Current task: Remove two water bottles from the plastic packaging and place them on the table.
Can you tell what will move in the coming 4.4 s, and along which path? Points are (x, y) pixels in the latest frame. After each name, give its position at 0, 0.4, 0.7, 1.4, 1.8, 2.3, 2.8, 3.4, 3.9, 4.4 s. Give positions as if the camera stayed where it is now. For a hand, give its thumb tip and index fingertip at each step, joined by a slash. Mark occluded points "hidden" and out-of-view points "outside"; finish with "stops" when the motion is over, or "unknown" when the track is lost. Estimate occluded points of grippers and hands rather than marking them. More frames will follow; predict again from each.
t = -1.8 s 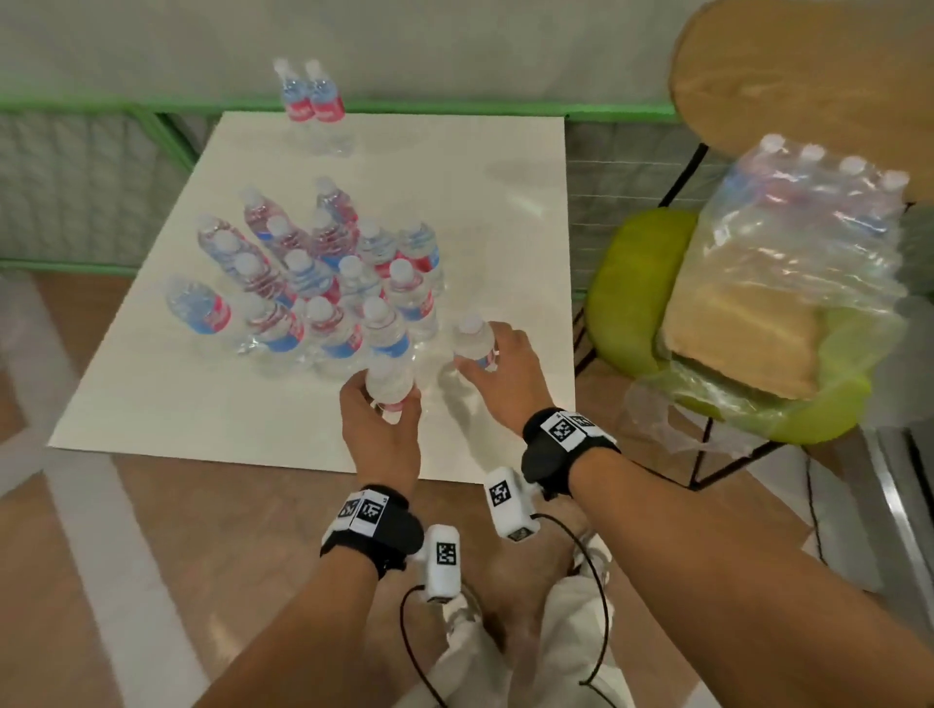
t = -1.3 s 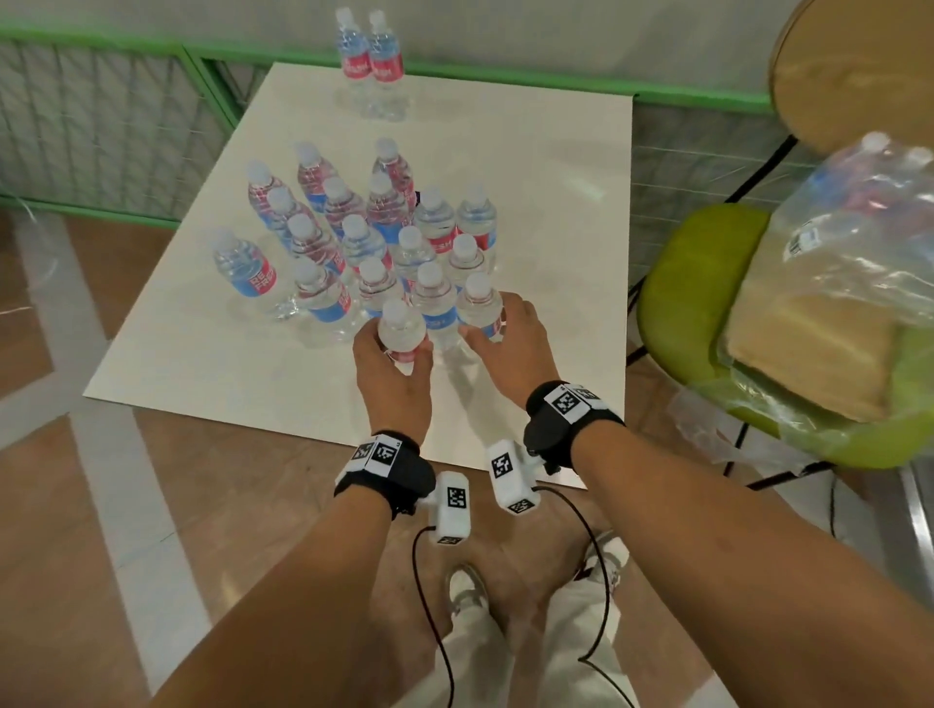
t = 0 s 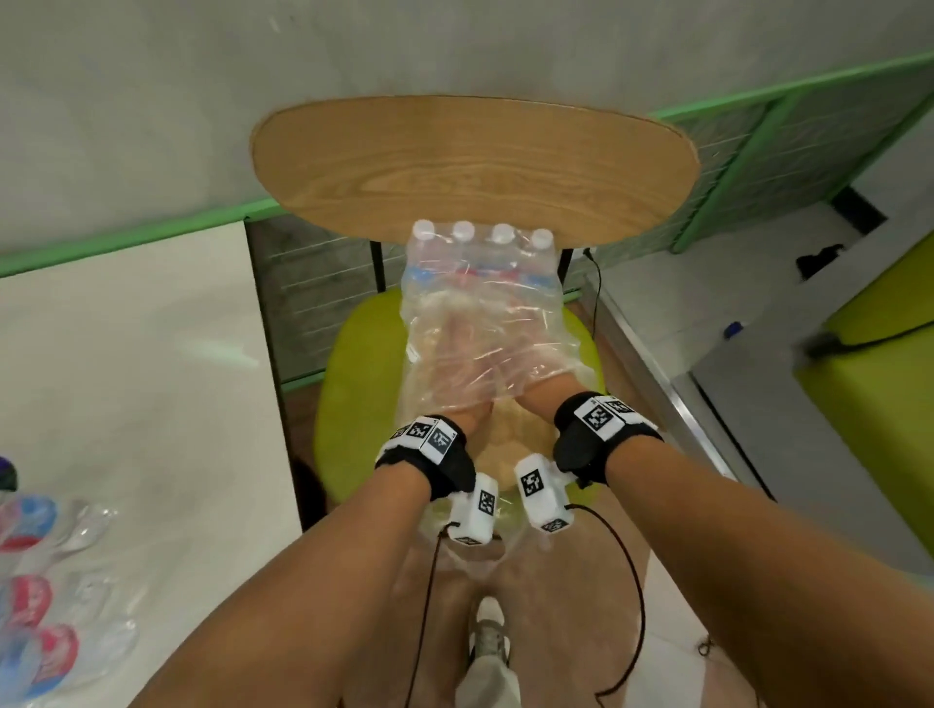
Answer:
small water bottle: (463, 266) (463, 266) (467, 258) (444, 337) (452, 370) (451, 477) outside outside outside outside
small water bottle: (501, 269) (501, 269) (501, 269) (476, 263) (490, 308) (504, 413) (237, 583) outside outside outside
clear plastic packaging: (485, 336) (487, 320) (486, 315) (474, 326) (478, 331) (493, 357) stops
left hand: (494, 401)/(480, 391) (473, 396)/(476, 349) (463, 378)/(461, 359) (466, 387)/(447, 393) (468, 409)/(458, 418) (464, 483)/(452, 438) outside/(56, 694) outside outside (343, 612)/(352, 590)
right hand: (522, 387)/(519, 380) (564, 398)/(521, 344) (551, 397)/(512, 360) (484, 352)/(479, 275) (493, 358)/(485, 340) (485, 445)/(500, 462) (188, 639)/(210, 597) outside outside (379, 501)/(390, 526)

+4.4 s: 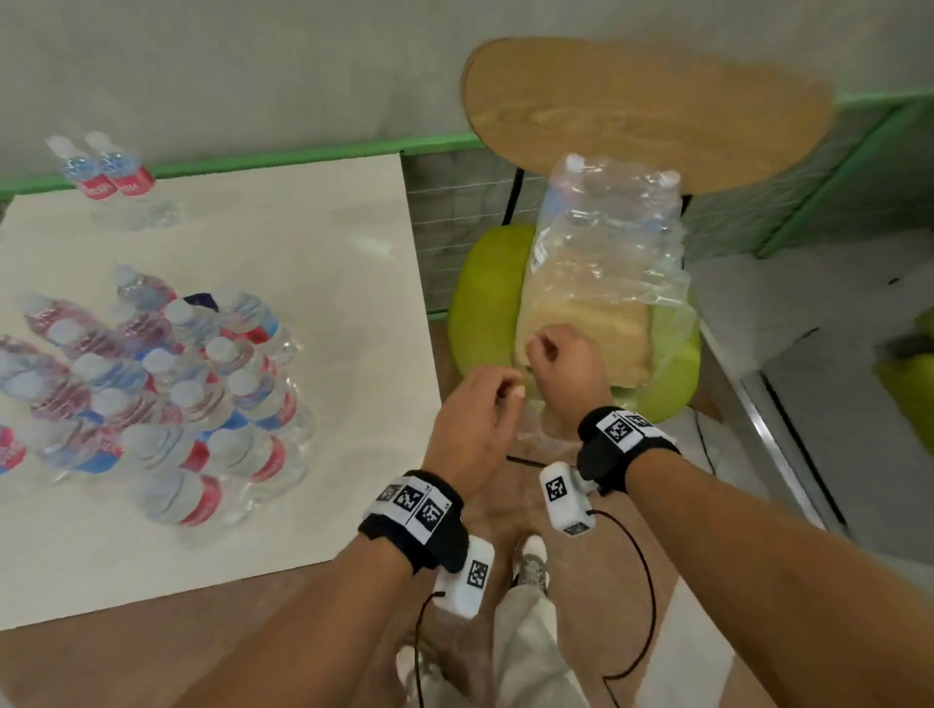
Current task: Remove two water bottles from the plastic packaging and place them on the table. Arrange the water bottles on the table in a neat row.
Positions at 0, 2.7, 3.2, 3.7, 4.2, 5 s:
small water bottle: (565, 190) hidden hidden (604, 312) (566, 343) (314, 444)
small water bottle: (660, 209) hidden hidden (642, 260) (613, 339) (367, 409)

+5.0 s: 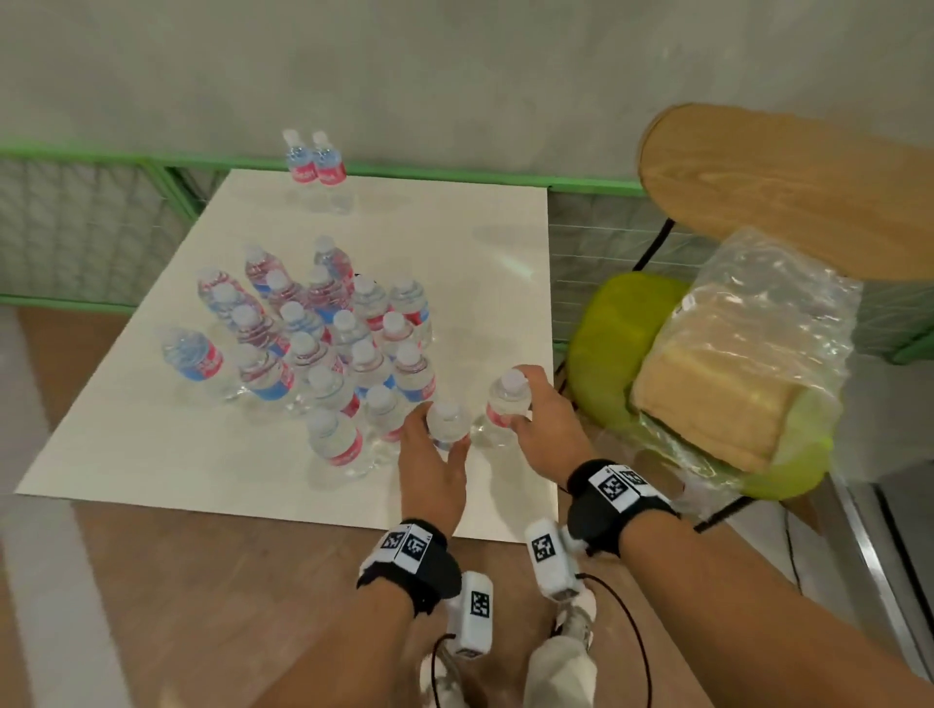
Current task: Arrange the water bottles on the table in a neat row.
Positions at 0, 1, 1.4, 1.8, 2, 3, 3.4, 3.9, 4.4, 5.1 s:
small water bottle: (448, 426) (410, 413) stops
small water bottle: (506, 406) (467, 395) stops
small water bottle: (264, 270) (264, 270) (264, 270) (264, 270) (259, 268) (354, 162) stops
small water bottle: (333, 261) (333, 261) (333, 261) (333, 261) (326, 265) (391, 168) (389, 169) stops
left hand: (466, 436)/(436, 405) (295, 263)/(292, 257) (223, 193)/(221, 188) (258, 248)/(262, 229) (259, 260)/(264, 242) (352, 146)/(356, 137) (360, 145)/(364, 133) (358, 144)/(364, 134) (355, 137)/(363, 133) (352, 125)/(355, 106)
right hand: (514, 420)/(510, 380) (358, 254)/(363, 243) (283, 202)/(288, 192) (318, 233)/(309, 223) (323, 245)/(319, 237) (389, 145)/(395, 136) (382, 147)/(390, 135) (384, 144)/(391, 133) (374, 141)/(388, 134) (372, 139)/(397, 123)

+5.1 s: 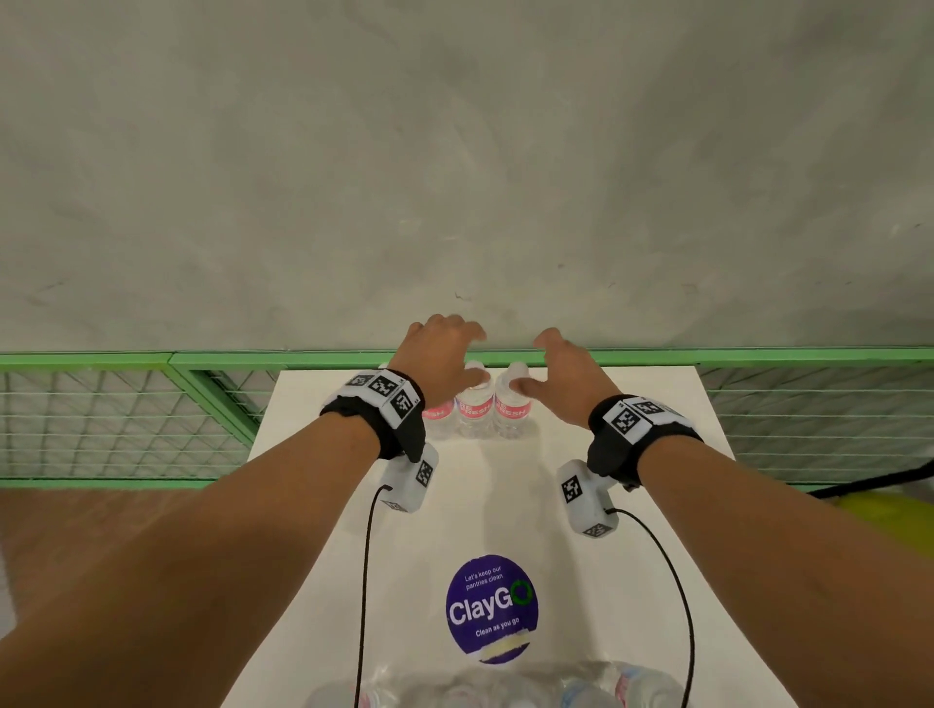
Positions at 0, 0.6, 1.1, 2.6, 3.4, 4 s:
small water bottle: outside outside outside (554, 407) stops
small water bottle: outside outside outside (593, 406) stops
left hand: (488, 371)/(483, 334) (482, 569)/(464, 535) outside (561, 385)/(566, 369) (560, 375)/(564, 361) (556, 372)/(572, 360)
right hand: (515, 383)/(540, 349) (519, 534)/(539, 510) outside/(499, 701) (609, 381)/(615, 372) (600, 382)/(613, 371) (595, 379)/(621, 371)

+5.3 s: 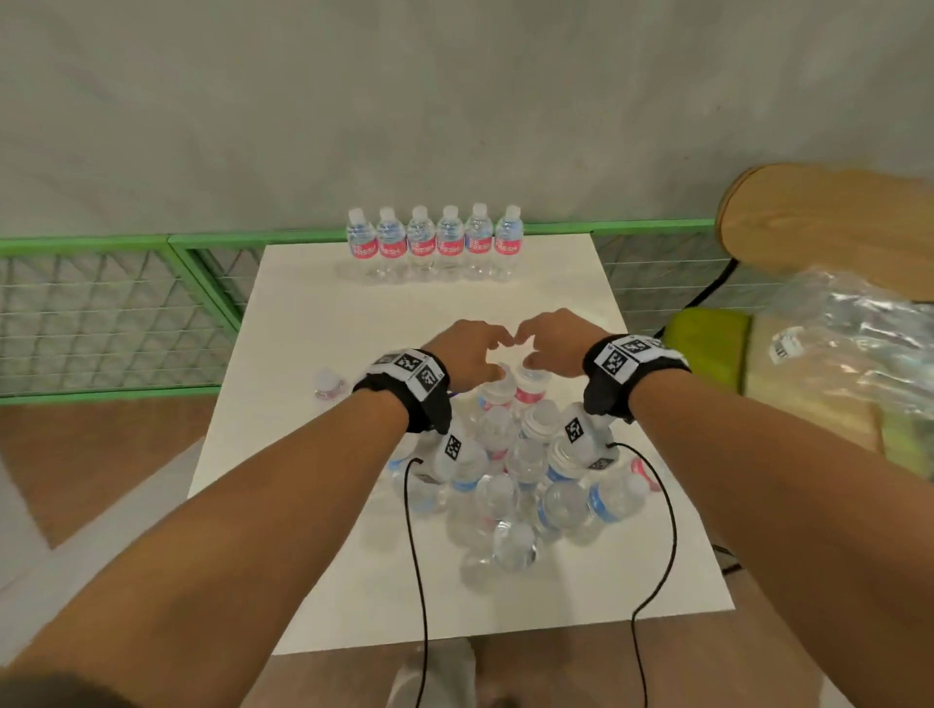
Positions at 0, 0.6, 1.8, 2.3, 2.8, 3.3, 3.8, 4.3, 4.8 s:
small water bottle: (496, 391) (476, 362) (359, 255) (361, 258) stops
small water bottle: (530, 385) (511, 352) (385, 254) (387, 254) (388, 257) (392, 263) stops
small water bottle: hidden hidden hidden hidden (337, 401) (337, 401) (335, 406) (346, 387) (418, 275)
small water bottle: hidden hidden hidden hidden hidden (361, 415) (359, 427) (377, 398) (461, 269)
left hand: (504, 371)/(509, 340) (476, 348)/(473, 336) (365, 247)/(358, 229) (360, 244)/(360, 232) (359, 248)/(357, 232) (342, 251)/(329, 238) (329, 405)/(339, 375) (345, 366)/(344, 353) (416, 252)/(418, 242)
right hand: (525, 359)/(518, 339) (515, 333)/(513, 320) (380, 241)/(388, 226) (386, 239)/(384, 230) (387, 244)/(389, 226) (386, 241)/(399, 217) (352, 419)/(352, 392) (377, 381)/(374, 365) (459, 251)/(460, 239)

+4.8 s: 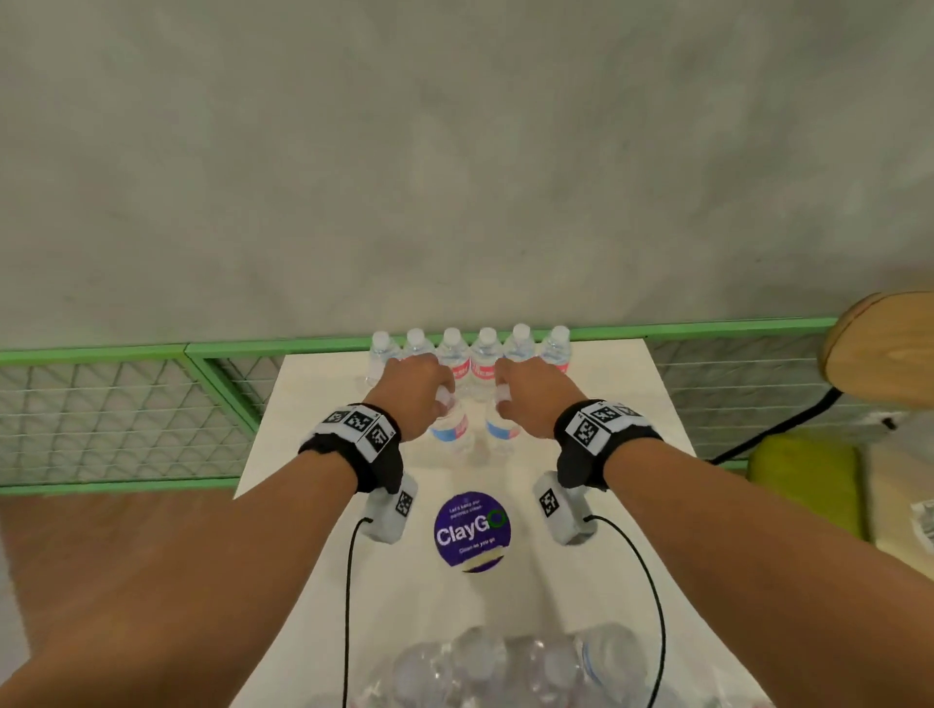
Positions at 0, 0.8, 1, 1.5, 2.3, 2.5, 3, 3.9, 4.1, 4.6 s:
small water bottle: (450, 419) (459, 391) (459, 392) (458, 389) (455, 390) (455, 390) (455, 390) (455, 390) hidden hidden
small water bottle: (502, 419) (492, 388) (491, 389) (489, 387) (489, 389) (489, 389) (489, 389) (489, 389) hidden hidden
small water bottle: (443, 662) (443, 662) (443, 662) (443, 662) (443, 662) (443, 662) (443, 662) (482, 504) (510, 433) (520, 397)
small water bottle: (516, 663) (516, 663) (516, 663) (516, 663) (516, 663) (516, 663) (516, 663) (544, 494) (564, 425) (561, 395)
left hand: (449, 401)/(451, 387) (450, 364)/(472, 360) (464, 375)/(470, 353) (453, 368)/(466, 356) (458, 360)/(448, 340) (453, 378)/(442, 364) (426, 668)/(425, 607) (484, 492)/(487, 477) (518, 418)/(521, 402) (532, 371)/(540, 362)
right hand: (501, 403)/(502, 386) (486, 364)/(491, 347) (483, 374)/(491, 353) (487, 376)/(492, 355) (497, 359)/(517, 329) (507, 361)/(524, 334) (469, 648)/(470, 609) (559, 487)/(556, 464) (577, 413)/(575, 395) (572, 378)/(567, 360)

